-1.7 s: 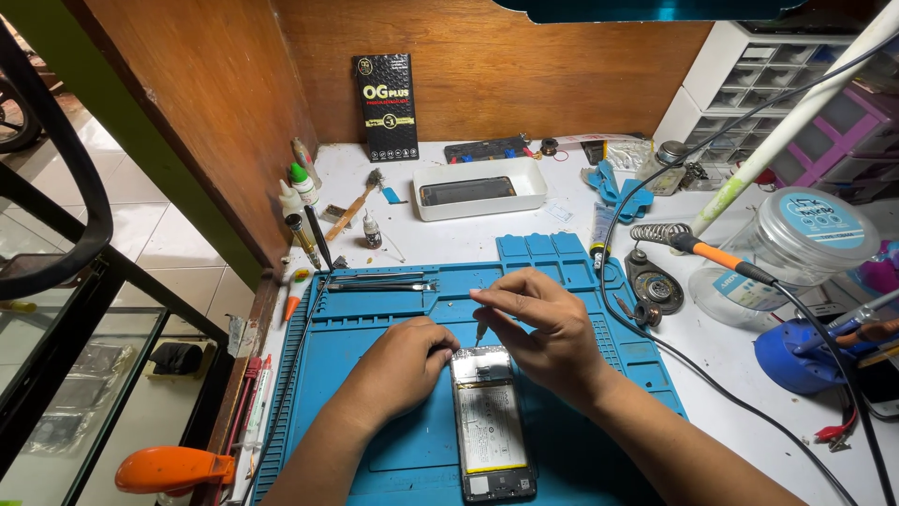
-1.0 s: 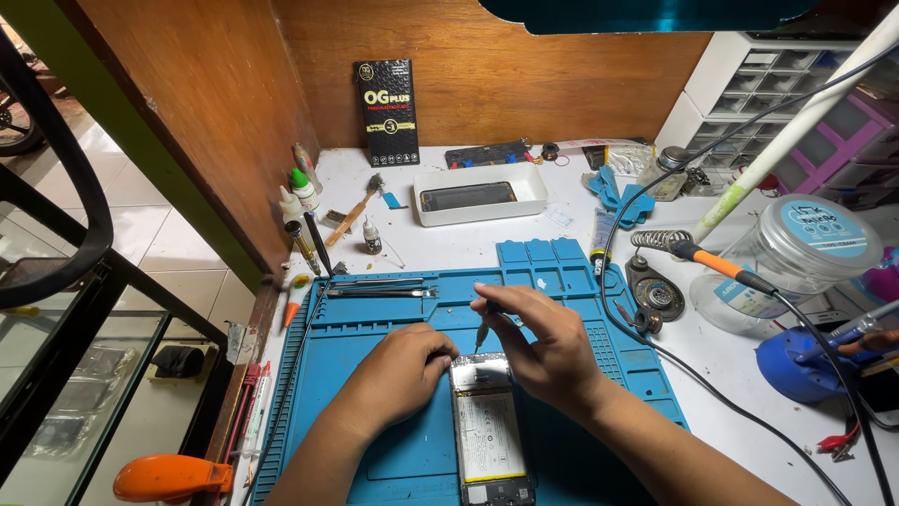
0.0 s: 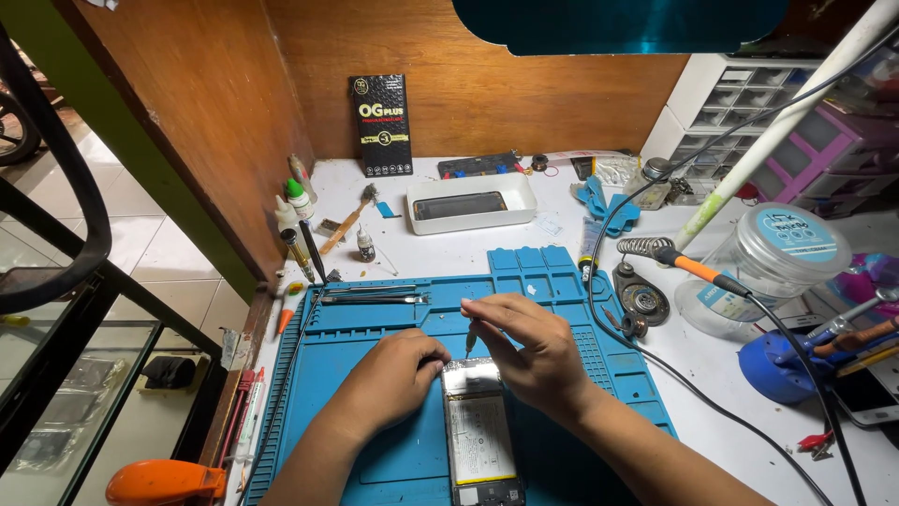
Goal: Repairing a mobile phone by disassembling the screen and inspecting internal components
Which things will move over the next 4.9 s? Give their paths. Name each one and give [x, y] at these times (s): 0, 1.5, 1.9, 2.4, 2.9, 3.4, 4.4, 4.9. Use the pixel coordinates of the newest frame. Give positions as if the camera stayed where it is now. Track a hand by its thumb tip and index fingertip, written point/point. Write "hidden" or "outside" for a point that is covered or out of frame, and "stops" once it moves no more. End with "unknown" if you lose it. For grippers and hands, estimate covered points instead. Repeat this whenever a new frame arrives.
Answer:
right hand: [475, 327]/[463, 304] [465, 338]/[462, 311] [465, 336]/[463, 311] [463, 338]/[463, 310] [464, 338]/[461, 314] [461, 341]/[461, 311] [461, 341]/[458, 308] [477, 329]/[469, 295]

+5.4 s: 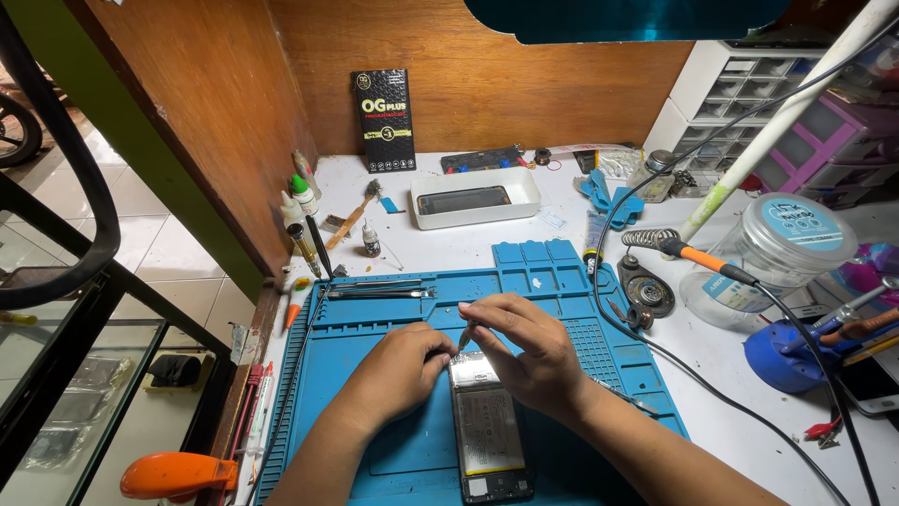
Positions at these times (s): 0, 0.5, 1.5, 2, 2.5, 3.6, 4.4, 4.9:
left hand: [446, 357]/[457, 355] [447, 357]/[453, 358] [444, 356]/[452, 359] [460, 338]/[466, 312] [469, 340]/[463, 330] [454, 335]/[476, 320] [451, 337]/[468, 311] [469, 342]/[460, 322]
right hand: [473, 332]/[460, 309] [467, 338]/[455, 315] [450, 327]/[452, 307] [457, 319]/[440, 308] [454, 327]/[439, 311] [461, 318]/[450, 307] stops

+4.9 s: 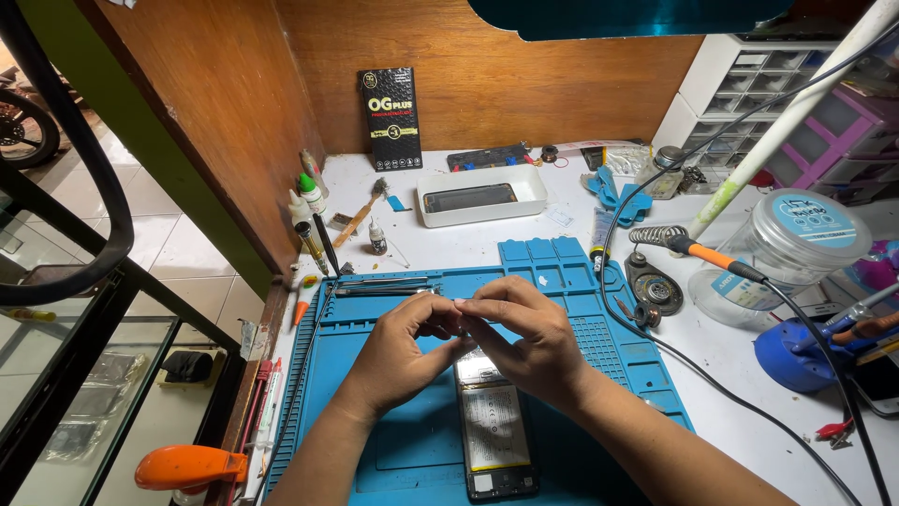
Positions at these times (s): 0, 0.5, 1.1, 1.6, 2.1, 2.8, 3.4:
left hand: [475, 339]/[466, 319] [468, 339]/[471, 322] [465, 341]/[472, 320] [463, 339]/[474, 321] [468, 342]/[474, 325] [473, 351]/[461, 317] [426, 339]/[431, 327]

